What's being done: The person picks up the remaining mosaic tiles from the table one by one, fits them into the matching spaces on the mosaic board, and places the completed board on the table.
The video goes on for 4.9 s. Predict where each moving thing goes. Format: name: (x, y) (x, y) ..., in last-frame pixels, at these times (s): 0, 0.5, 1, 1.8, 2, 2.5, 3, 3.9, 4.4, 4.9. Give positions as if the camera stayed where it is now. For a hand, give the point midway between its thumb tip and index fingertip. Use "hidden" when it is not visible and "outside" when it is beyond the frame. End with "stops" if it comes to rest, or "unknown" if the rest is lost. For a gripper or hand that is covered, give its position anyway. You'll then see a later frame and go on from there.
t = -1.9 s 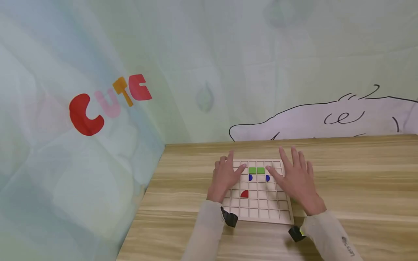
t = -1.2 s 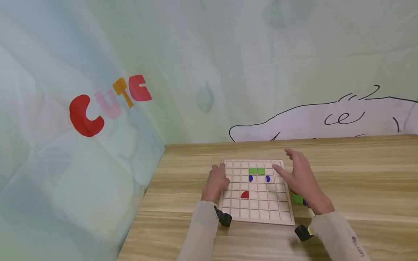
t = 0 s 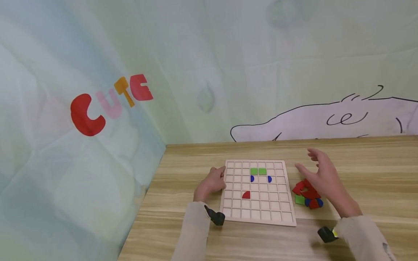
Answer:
red quarter-circle tile: (306, 183) (306, 183) (306, 183) (306, 183) (307, 182) (307, 182) (305, 181) (290, 177) (279, 177) (269, 181)
right hand: (293, 156) (296, 162) (296, 168) (296, 180) (296, 183) (297, 185) (297, 184) (282, 180) (273, 180) (262, 184)

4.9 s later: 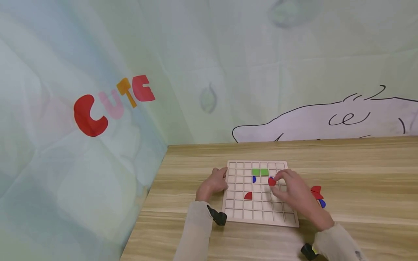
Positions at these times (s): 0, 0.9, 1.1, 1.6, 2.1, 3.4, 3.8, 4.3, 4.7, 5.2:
red quarter-circle tile: (272, 181) (257, 194) (254, 197) (250, 202) stops
right hand: (264, 184) (249, 195) (246, 198) (243, 203) (241, 204) (243, 203) (243, 203) (244, 201) (247, 199) (252, 197)

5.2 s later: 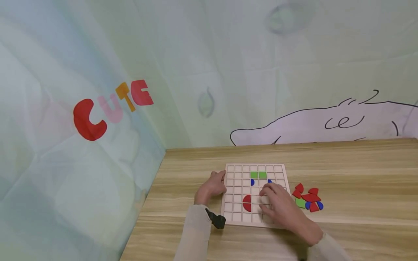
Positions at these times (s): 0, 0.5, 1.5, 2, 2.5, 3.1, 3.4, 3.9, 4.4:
right hand: (251, 200) (259, 197) (276, 189) (284, 187) (288, 187) stops

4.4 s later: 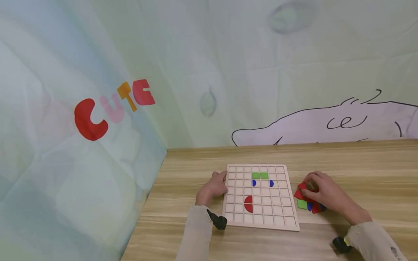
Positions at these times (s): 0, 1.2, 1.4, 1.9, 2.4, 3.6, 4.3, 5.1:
red quarter-circle tile: (302, 186) (289, 188) (287, 190) (281, 197) (274, 202) (260, 208) stops
right hand: (293, 187) (280, 189) (278, 191) (273, 199) (266, 203) (251, 209) stops

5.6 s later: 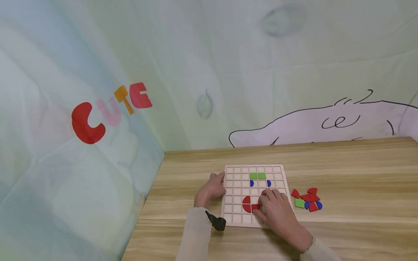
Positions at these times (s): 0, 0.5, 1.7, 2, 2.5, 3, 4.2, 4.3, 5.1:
right hand: (249, 208) (248, 207) (259, 204) (265, 201) (279, 194) (288, 192) (286, 191) stops

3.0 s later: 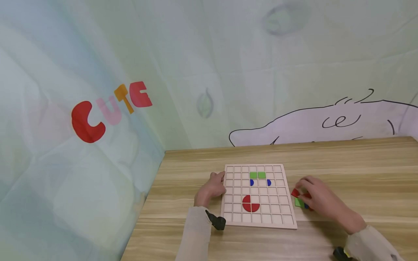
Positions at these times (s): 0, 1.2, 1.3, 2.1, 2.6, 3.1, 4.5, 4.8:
red quarter-circle tile: (295, 193) (294, 191) (294, 191) (293, 190) (287, 186) (276, 188) (255, 198) (255, 199)
right hand: (288, 192) (286, 190) (286, 190) (284, 190) (279, 187) (268, 189) (247, 197) (246, 197)

